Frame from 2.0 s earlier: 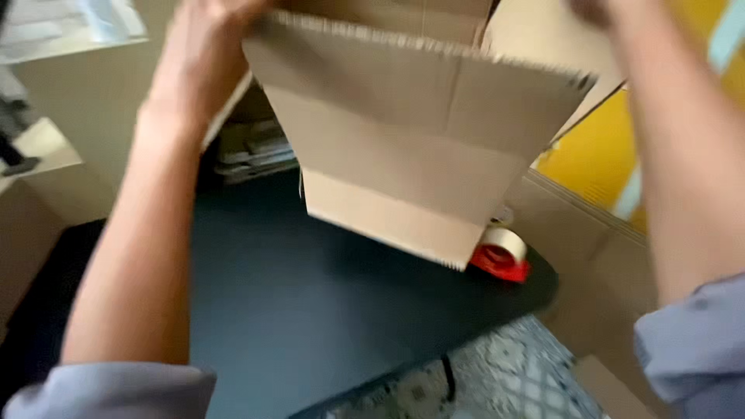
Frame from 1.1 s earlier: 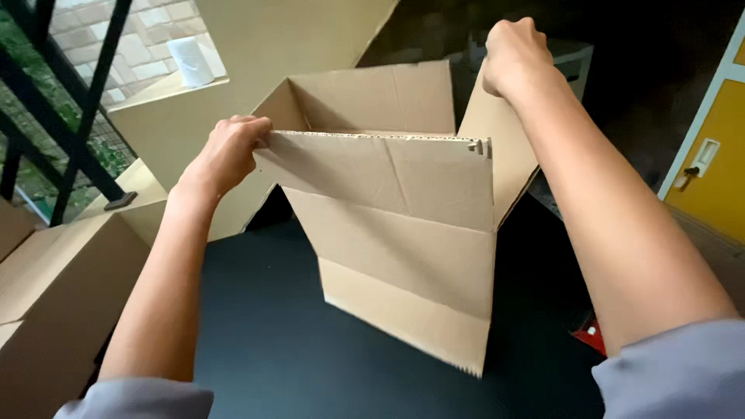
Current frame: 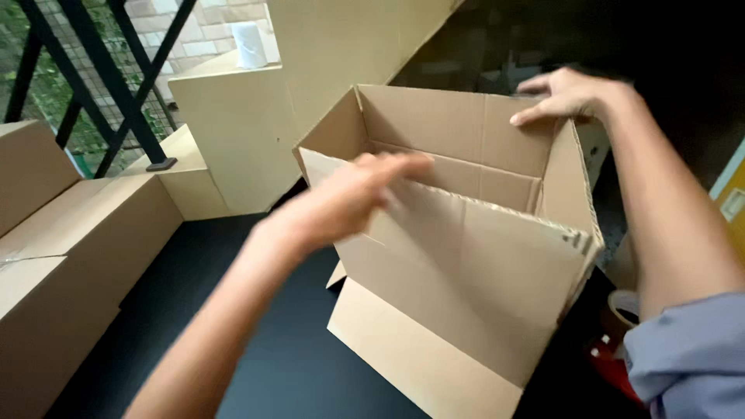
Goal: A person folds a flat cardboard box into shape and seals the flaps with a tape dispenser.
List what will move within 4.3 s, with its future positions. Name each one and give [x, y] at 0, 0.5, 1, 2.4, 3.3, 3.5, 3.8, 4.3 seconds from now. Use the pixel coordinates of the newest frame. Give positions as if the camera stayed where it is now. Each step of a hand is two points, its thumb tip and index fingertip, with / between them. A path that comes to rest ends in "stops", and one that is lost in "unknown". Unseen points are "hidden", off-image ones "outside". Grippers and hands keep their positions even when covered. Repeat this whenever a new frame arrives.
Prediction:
brown cardboard box: [448, 239] [397, 232] [371, 250] [404, 253] stops
left hand: [357, 196]/[424, 166] [301, 195]/[327, 187] [287, 218]/[305, 205] [335, 225]/[334, 222] [311, 238]/[344, 240] [345, 251]/[337, 261] [356, 255]/[341, 266] [348, 261]/[343, 246]
right hand: [513, 121]/[518, 94] [483, 126]/[478, 127] [430, 197]/[437, 185] [483, 192]/[487, 160] [482, 198]/[485, 159] [481, 200]/[485, 162] [475, 214]/[478, 186] [407, 266]/[416, 236]

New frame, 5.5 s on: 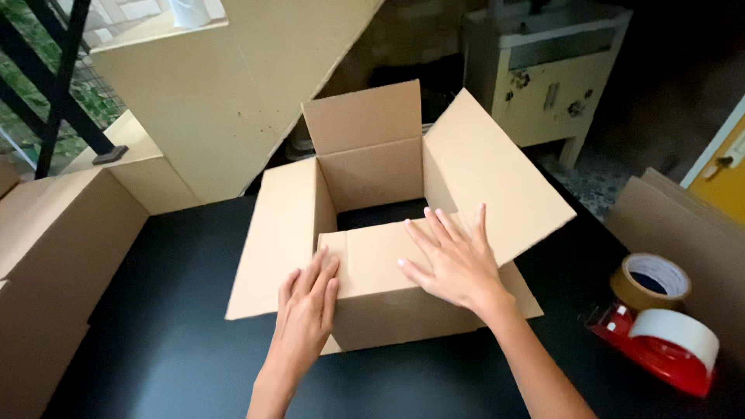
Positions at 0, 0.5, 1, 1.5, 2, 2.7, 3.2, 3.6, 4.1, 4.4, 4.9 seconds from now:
brown cardboard box: [396, 239] [393, 233] [378, 226] [378, 233] [378, 230] [391, 228] [391, 240] [386, 242] [391, 251] stops
left hand: [335, 285]/[338, 261] [343, 248]/[334, 269] [338, 258]/[340, 266] [338, 268]/[337, 268] [338, 274]/[339, 267] [365, 129]/[373, 73] [345, 141]/[355, 140] [359, 184]/[369, 169] [353, 193]/[370, 172] stops
right hand: [399, 264]/[407, 222] [396, 258]/[405, 223] [396, 249]/[399, 219] [397, 251]/[399, 224] [394, 249]/[399, 223] [397, 253]/[405, 224] [399, 301]/[400, 229] [395, 318]/[395, 244] [501, 247]/[536, 191] [428, 167]/[420, 144] [388, 186]/[391, 167]

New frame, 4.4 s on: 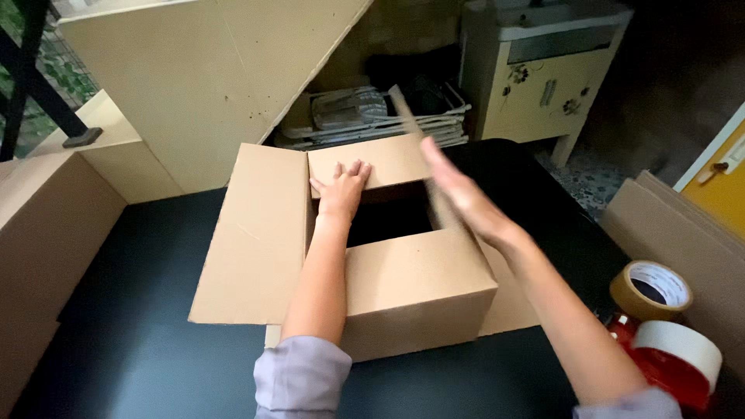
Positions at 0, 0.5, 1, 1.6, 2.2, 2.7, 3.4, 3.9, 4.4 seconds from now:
brown cardboard box: [384, 250] [385, 253] [383, 253] [395, 256] [395, 256] [354, 279] [372, 254] [380, 256] [391, 250]
left hand: [353, 182]/[372, 166] [353, 186]/[373, 167] [253, 205]/[221, 203] [352, 190]/[360, 178] [304, 254]/[328, 202] [357, 327]/[316, 285] [319, 218]/[274, 216] [327, 217]/[294, 214] [344, 224]/[326, 204]
right hand: [438, 167]/[427, 141] [388, 183]/[391, 162] [389, 184]/[392, 163] [391, 184]/[392, 163] [408, 193]/[437, 185] [345, 194]/[340, 184] [415, 215]/[419, 191] [431, 223]/[442, 197] [444, 220]/[450, 194]

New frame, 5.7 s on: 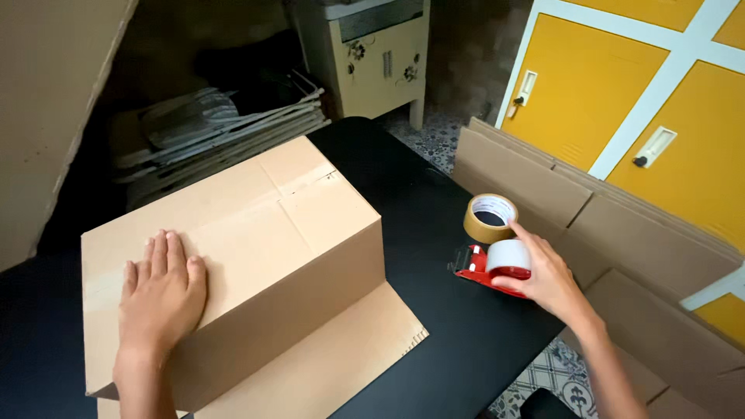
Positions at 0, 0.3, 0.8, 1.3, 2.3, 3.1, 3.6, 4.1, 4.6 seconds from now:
red tape dispenser: [498, 268] [499, 253] [225, 242] [228, 235] [23, 300] [60, 291] [73, 285] [79, 286] [92, 278]
left hand: [193, 262]/[173, 236] [205, 268]/[183, 241] [176, 283]/[185, 251] [198, 256]/[204, 259] [64, 316]/[73, 335] [102, 342]/[93, 335] outside/[103, 323] [54, 315]/[98, 304] [169, 312]/[3, 279]
right hand: [492, 279]/[508, 221] [513, 251]/[505, 216] [256, 218]/[230, 180] [274, 207]/[261, 180] [118, 258]/[68, 216] [142, 264]/[87, 224] [147, 265]/[84, 219] [146, 262]/[90, 221] [168, 259]/[99, 210]

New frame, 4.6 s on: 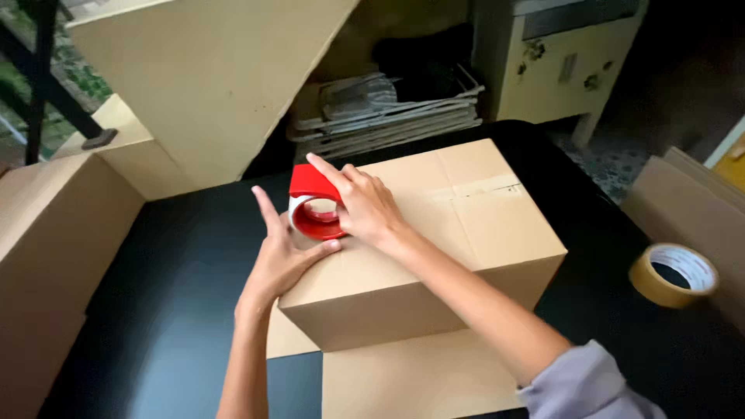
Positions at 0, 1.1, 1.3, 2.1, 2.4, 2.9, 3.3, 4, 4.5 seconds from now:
red tape dispenser: [317, 204] [547, 208] [549, 207] [574, 209] [560, 205] [572, 215] [580, 214] [582, 207] [578, 221]
left hand: [344, 248]/[256, 189] [327, 223]/[299, 193] [329, 216]/[298, 196] [560, 174]/[522, 152] [541, 195]/[518, 158] [535, 203]/[510, 165] [545, 212]/[532, 148] [584, 216]/[551, 154] [582, 187]/[551, 159]
right hand: [346, 208]/[317, 156] [536, 210]/[522, 212] [530, 212]/[516, 214] [526, 215]/[515, 219] [540, 199]/[530, 205] [566, 208]/[569, 205] [579, 209]/[563, 200] [576, 213]/[587, 217] [575, 217]/[566, 196]

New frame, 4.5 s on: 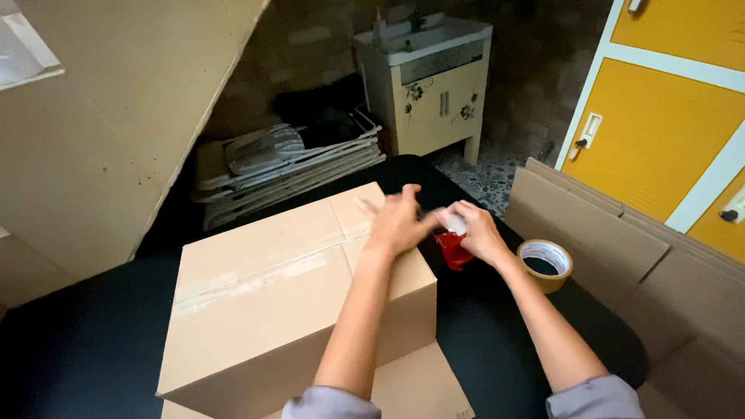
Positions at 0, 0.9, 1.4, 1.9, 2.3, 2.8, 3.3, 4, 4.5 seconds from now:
red tape dispenser: [456, 239] [436, 237] [433, 235] [437, 206] [451, 210] [475, 247] [466, 249] stops
left hand: [441, 213]/[417, 192] [410, 211]/[413, 216] [418, 208]/[417, 214] [407, 211]/[411, 213] [410, 219]/[410, 211] [408, 198]/[385, 186] [339, 228]/[319, 220] [352, 255]/[354, 235] [233, 247]/[214, 227]
right hand: [457, 235]/[445, 218] [444, 234]/[438, 221] [430, 237]/[430, 226] [447, 198]/[446, 194] [467, 214]/[465, 192] [464, 236]/[461, 224] [383, 239]/[391, 208] [344, 226]/[357, 213] [286, 372]/[285, 283]

